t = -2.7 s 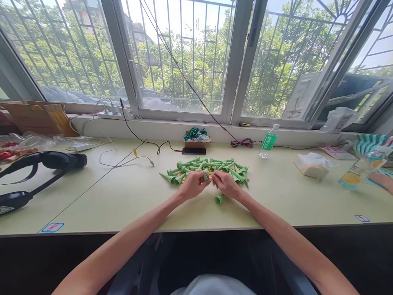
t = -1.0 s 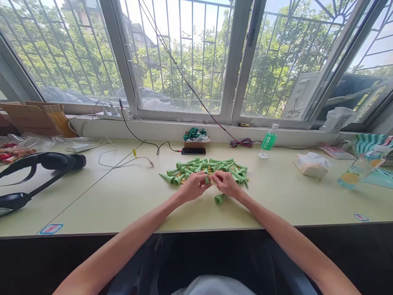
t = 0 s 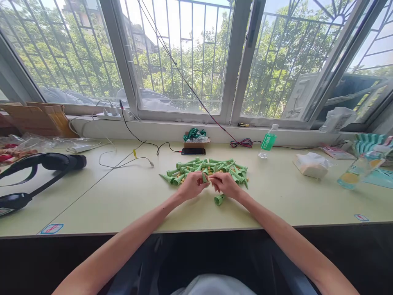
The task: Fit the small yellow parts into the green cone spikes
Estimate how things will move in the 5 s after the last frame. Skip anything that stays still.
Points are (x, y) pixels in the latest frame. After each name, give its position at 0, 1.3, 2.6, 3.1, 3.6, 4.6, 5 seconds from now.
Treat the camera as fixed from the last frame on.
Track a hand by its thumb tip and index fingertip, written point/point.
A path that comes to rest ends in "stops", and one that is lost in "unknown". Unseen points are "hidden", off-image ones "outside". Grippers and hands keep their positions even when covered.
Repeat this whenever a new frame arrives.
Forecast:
right hand: (211, 178)/(210, 184) (211, 178)/(209, 176) (211, 177)/(209, 176) (212, 178)/(208, 180) (212, 178)/(215, 185) (210, 179)/(208, 177) (210, 179)/(212, 182)

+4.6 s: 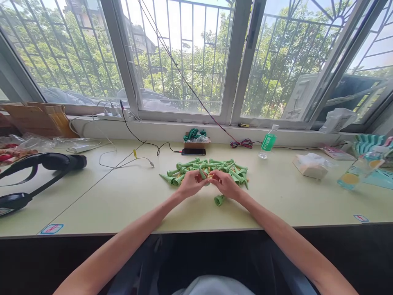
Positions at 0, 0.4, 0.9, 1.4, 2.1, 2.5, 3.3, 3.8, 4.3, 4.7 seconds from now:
right hand: (210, 179)/(209, 177) (211, 179)/(212, 182) (213, 177)/(219, 185) (212, 176)/(214, 181) (211, 178)/(208, 181) (212, 178)/(216, 186) (210, 177)/(211, 180) (209, 181)/(211, 181) (210, 177)/(216, 184) (211, 174)/(218, 182)

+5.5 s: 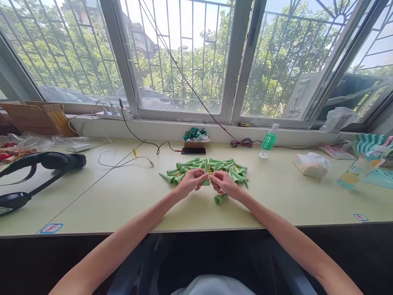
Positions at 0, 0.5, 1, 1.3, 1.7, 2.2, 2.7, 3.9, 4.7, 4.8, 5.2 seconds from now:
small yellow part: hidden hidden hidden hidden hidden hidden hidden (223, 171) (227, 162) stops
left hand: (210, 175)/(205, 179) (210, 176)/(204, 180) (210, 177)/(207, 181) (207, 181)/(205, 182) (212, 181)/(206, 180) (211, 180)/(207, 183) (212, 179)/(208, 183) (212, 185)/(207, 176) (211, 184)/(206, 180) (211, 183)/(205, 181) (210, 180)/(208, 181)
right hand: (210, 176)/(215, 182) (209, 178)/(214, 182) (209, 180)/(213, 183) (213, 174)/(216, 180) (215, 172)/(218, 179) (221, 168)/(223, 175) (224, 169)/(225, 174) (224, 171)/(222, 173) (226, 163)/(227, 163) (227, 162)/(226, 163) (225, 165)/(222, 166)

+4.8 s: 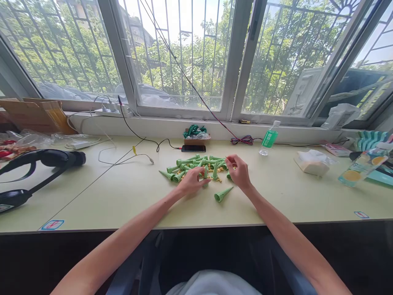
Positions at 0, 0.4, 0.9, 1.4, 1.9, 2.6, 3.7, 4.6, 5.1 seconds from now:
small yellow part: (226, 158) (224, 160) (216, 167) (215, 169) (212, 171) (210, 172) stops
left hand: (210, 180)/(205, 178) (210, 177)/(208, 178) (208, 172)/(205, 172) (210, 173)/(207, 174) (210, 174)/(208, 174) stops
right hand: (227, 160)/(226, 160) (225, 162)/(222, 163) (217, 169)/(215, 172) (216, 170)/(214, 173) (214, 172)/(213, 174) (212, 175)/(211, 175) (212, 174)/(215, 180) (212, 175)/(217, 183) (212, 176)/(212, 178)

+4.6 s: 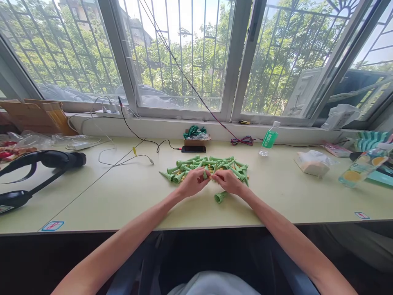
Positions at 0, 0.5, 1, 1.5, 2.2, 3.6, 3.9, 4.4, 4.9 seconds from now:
right hand: (213, 176)/(217, 183) (212, 177)/(212, 179) (212, 177)/(211, 177) (212, 177)/(213, 180) (214, 176)/(217, 183) (212, 180)/(214, 180) (212, 180)/(216, 182) stops

